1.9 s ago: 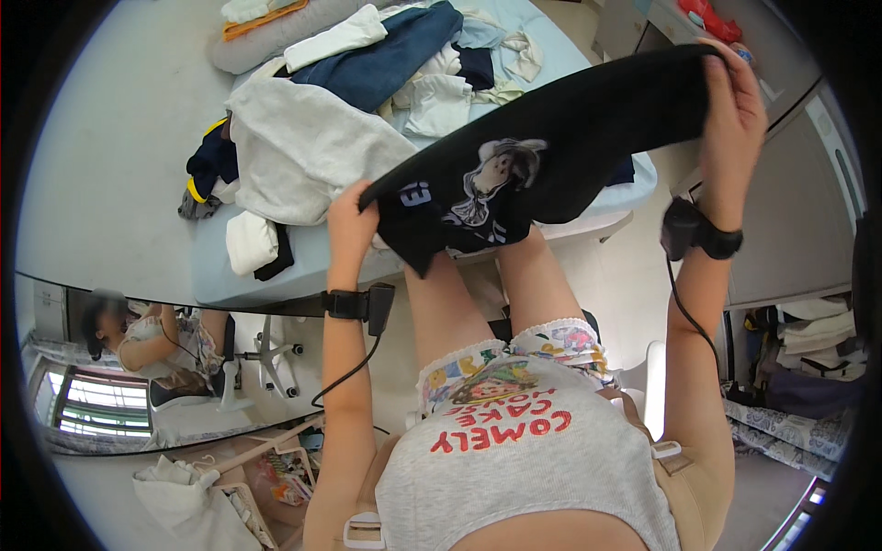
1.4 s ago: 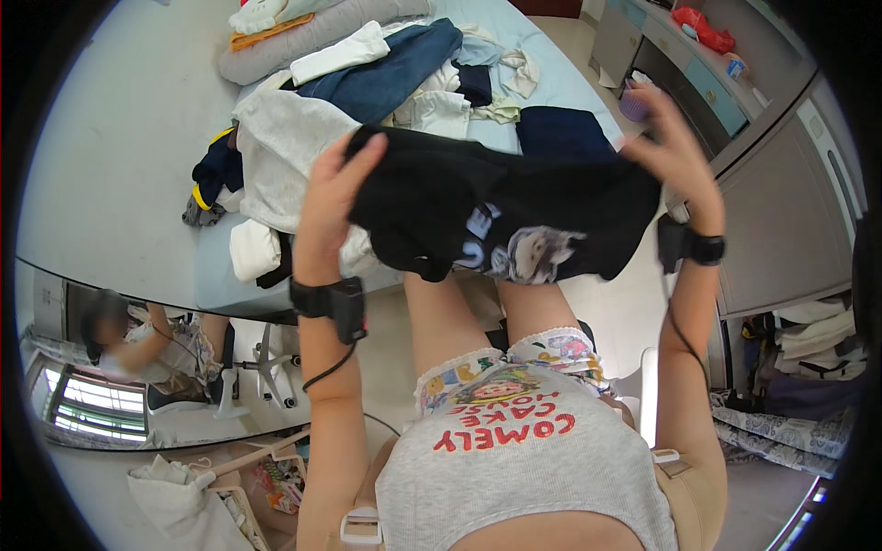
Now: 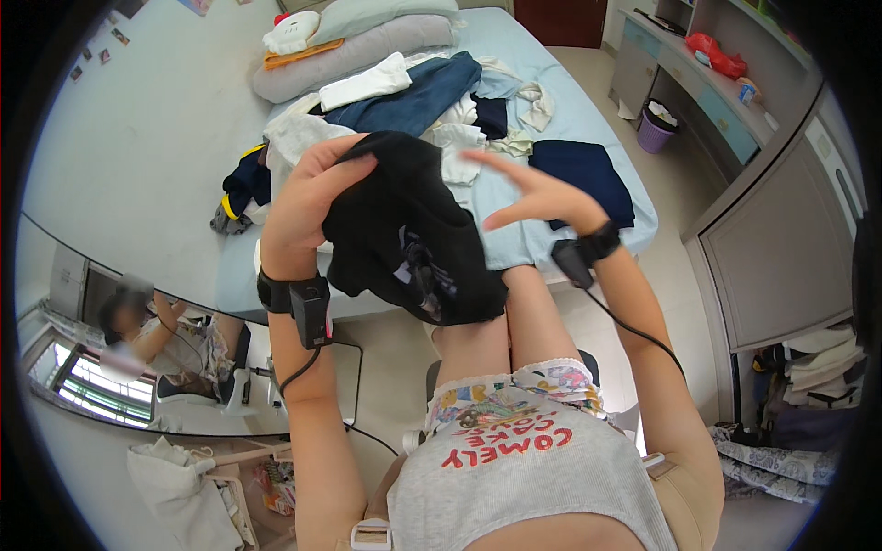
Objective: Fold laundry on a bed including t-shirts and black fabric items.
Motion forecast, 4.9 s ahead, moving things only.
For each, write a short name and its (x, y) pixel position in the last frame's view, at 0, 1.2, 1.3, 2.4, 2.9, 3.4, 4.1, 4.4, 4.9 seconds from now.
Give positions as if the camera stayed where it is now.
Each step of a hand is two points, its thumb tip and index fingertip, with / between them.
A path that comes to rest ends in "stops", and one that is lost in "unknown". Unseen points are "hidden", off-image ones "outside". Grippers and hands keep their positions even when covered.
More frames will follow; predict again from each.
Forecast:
black t-shirt with puppy print: (411, 231) (377, 171) (381, 172) (523, 149) (510, 224) (484, 263) (487, 276) (486, 278) (493, 282)
right hand: (494, 224)/(474, 163) (587, 97)/(547, 54) (600, 85)/(567, 44) unknown

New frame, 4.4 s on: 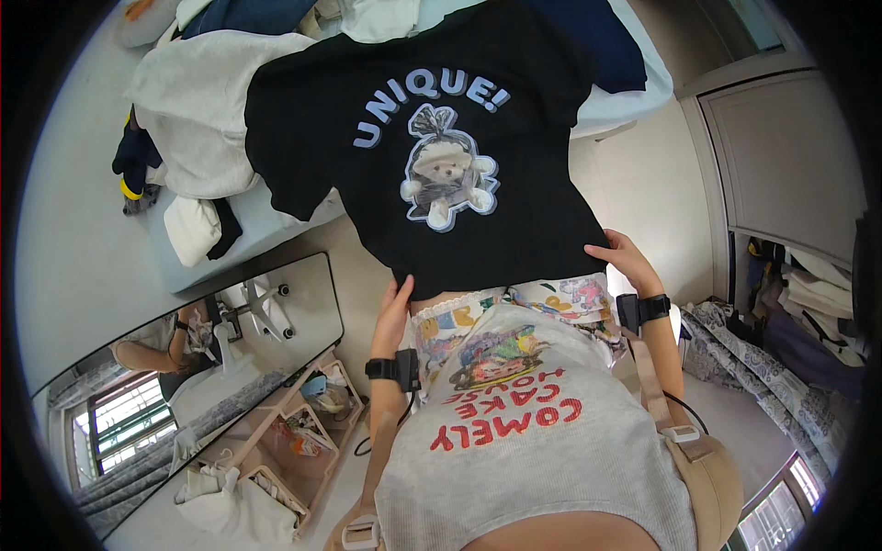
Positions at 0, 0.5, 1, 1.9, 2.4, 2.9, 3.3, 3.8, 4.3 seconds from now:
black t-shirt with puppy print: (444, 152) (455, 162) (454, 173) (458, 178) (463, 178) (449, 169) (441, 170) (447, 171) (440, 179)
left hand: (404, 279)/(398, 267) (381, 300)/(380, 285) (401, 336)/(412, 333) (477, 71)/(474, 58) (494, 65)/(481, 39) (417, 143)/(422, 134) (425, 173)/(431, 160) (444, 116)/(430, 103) (451, 135)/(431, 117)
right hand: (588, 248)/(591, 236) (629, 253)/(618, 250) (627, 267)/(619, 268) (583, 70)/(576, 90) (602, 73)/(601, 77) (529, 67)/(525, 46) (474, 111)/(467, 92) (485, 126)/(484, 110) (514, 90)/(513, 65)

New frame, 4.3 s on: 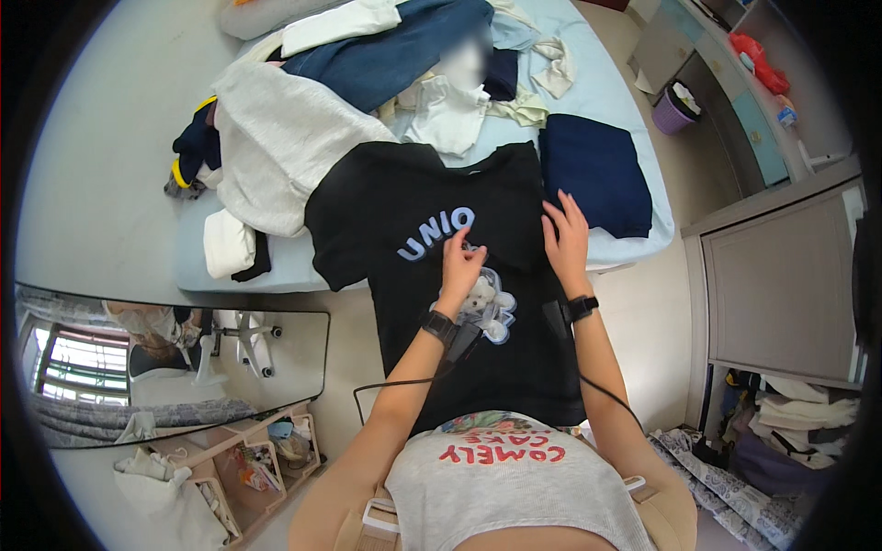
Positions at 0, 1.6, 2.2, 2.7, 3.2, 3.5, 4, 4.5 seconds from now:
black t-shirt with puppy print: (462, 282) (472, 285) (483, 291) (479, 288) (479, 289) (481, 290) (474, 287) (478, 283)
left hand: (483, 248)/(470, 227) (330, 226)/(333, 226) (441, 284)/(446, 255) (419, 268)/(398, 257) (392, 264)/(389, 263) (395, 255)/(386, 246) (413, 157)/(407, 162) (413, 150)/(408, 151)
right hand: (544, 223)/(549, 202) (402, 249)/(400, 232) (442, 208)/(440, 202) (406, 169)/(423, 165) (430, 161)/(432, 164) (426, 167)/(432, 168) (422, 214)/(436, 182) (447, 239)/(458, 211)

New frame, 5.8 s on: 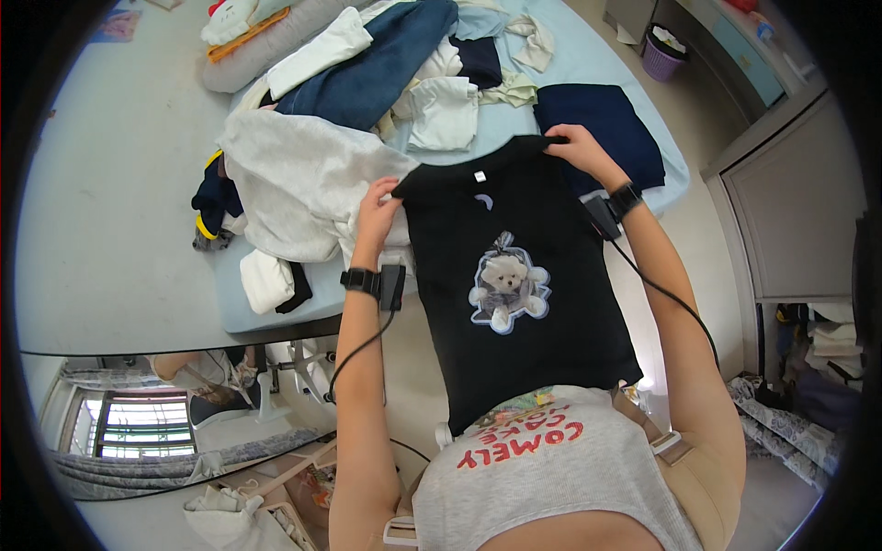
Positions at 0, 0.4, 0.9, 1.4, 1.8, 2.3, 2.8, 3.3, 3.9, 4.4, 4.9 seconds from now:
black t-shirt with puppy print: (513, 280) (528, 304) (527, 302) (522, 301) (523, 303) (526, 305) (527, 309) (534, 332) stops
left hand: (398, 198)/(403, 186) (435, 282)/(449, 274) (443, 239)/(434, 251) (411, 232)/(420, 241) (430, 259)/(425, 265) (433, 265)/(421, 270) (437, 243)/(433, 223) (433, 303)/(436, 295) (451, 358)/(454, 352) (433, 297)/(439, 298) (442, 302)/(446, 299)
right hand: (550, 153)/(546, 146) (595, 234)/(588, 229) (574, 185)/(584, 181) (564, 177)/(571, 175) (576, 213)/(584, 208) (582, 222)/(590, 209) (563, 194)/(554, 180) (601, 250)/(593, 237) (619, 323)/(612, 307) (607, 249)/(608, 241) (605, 253)/(603, 253)

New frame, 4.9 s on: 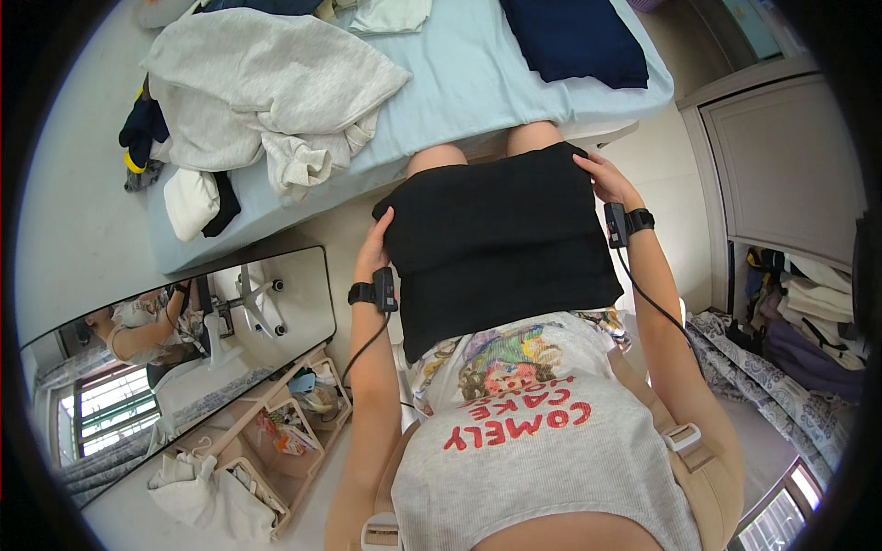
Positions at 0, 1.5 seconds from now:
left hand: (387, 208)/(392, 206) (421, 168)/(418, 140)
right hand: (576, 154)/(571, 157) (547, 160)/(536, 128)

